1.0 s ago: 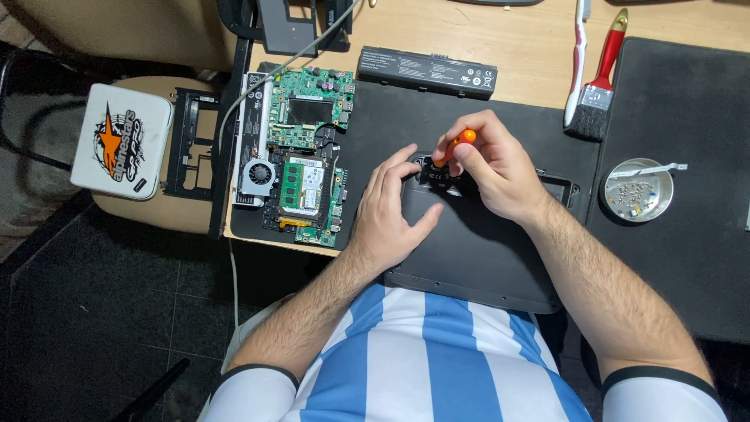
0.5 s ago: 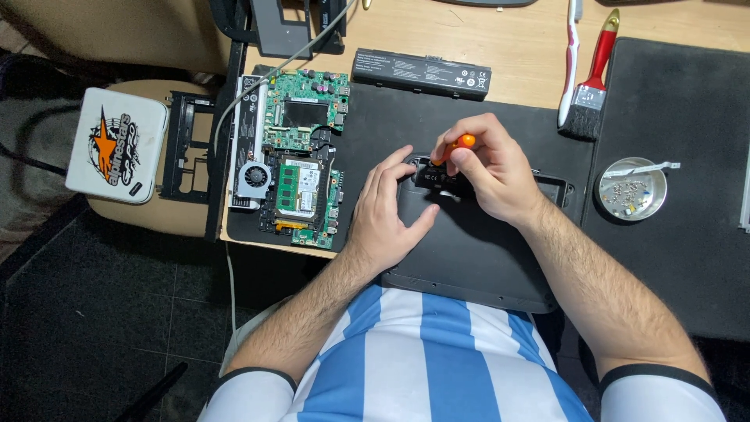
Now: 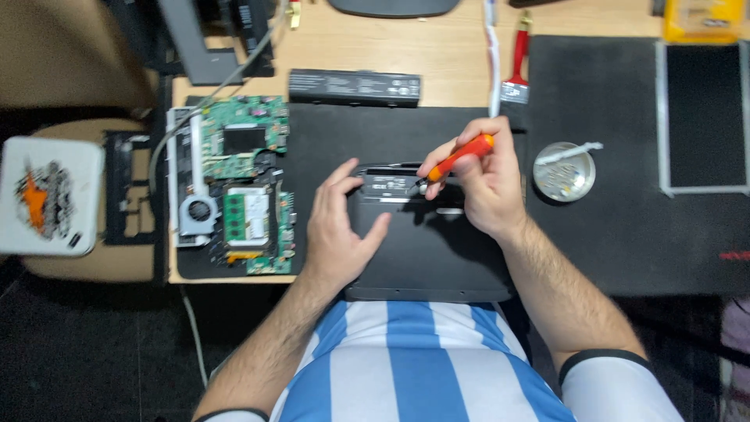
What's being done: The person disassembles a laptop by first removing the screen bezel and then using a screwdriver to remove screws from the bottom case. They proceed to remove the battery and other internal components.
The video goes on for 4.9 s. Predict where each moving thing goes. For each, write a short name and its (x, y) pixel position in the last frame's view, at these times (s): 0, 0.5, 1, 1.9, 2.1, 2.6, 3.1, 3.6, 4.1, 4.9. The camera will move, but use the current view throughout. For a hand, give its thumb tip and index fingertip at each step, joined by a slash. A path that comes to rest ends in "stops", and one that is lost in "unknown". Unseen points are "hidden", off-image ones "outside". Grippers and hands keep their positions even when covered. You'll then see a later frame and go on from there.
orange-handled screwdriver: (457, 158) (642, 186) (562, 167) (461, 178) (459, 179) (463, 179) (466, 174) (465, 171) (466, 178) (479, 173)
left hand: (386, 217)/(361, 183) (383, 213)/(363, 183) (384, 213)/(370, 185) (388, 216)/(379, 198) stops
right hand: (465, 157)/(466, 143) (615, 171)/(628, 173) (528, 171)/(574, 148) (446, 175)/(458, 170) (456, 193)/(457, 176) (459, 192)/(482, 169) (474, 178)/(472, 166) (489, 167)/(465, 154) (465, 188)/(476, 161) (511, 168)/(493, 158)

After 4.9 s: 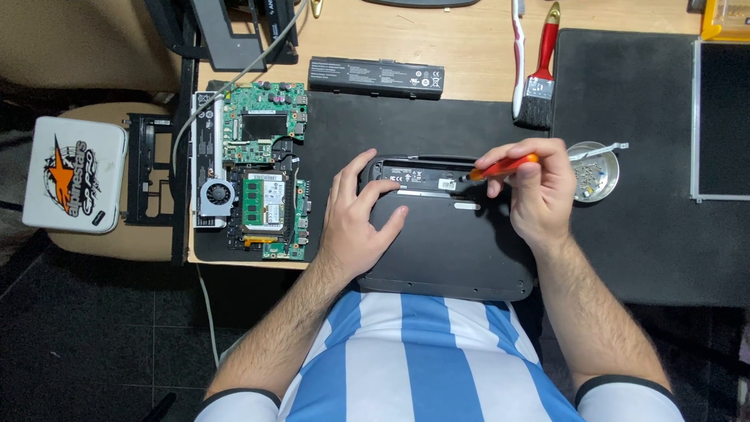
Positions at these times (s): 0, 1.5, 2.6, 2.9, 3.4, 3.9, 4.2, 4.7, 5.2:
dark gray laptop: (448, 227) (444, 221) (452, 206) (453, 205) (450, 205) (433, 202) (393, 195) (547, 210) (458, 224)
orange-handled screwdriver: (499, 168) (610, 229) (607, 225) (615, 229) (608, 225) (571, 214) (503, 203) (706, 223) (607, 250)
left hand: (404, 207)/(396, 188) (368, 201)/(362, 176) (295, 239)/(335, 164) (306, 254)/(332, 172) (308, 247)/(335, 171) (283, 211)/(317, 147) (302, 228)/(372, 177) (466, 249)/(454, 172) (406, 280)/(406, 217)
right hand: (533, 163)/(515, 153) (627, 233)/(583, 226) (625, 235)/(588, 213) (627, 238)/(589, 222) (622, 234)/(583, 218) (572, 220)/(544, 223) (505, 205)/(481, 218) (721, 291)/(661, 217) (538, 262)/(586, 260)

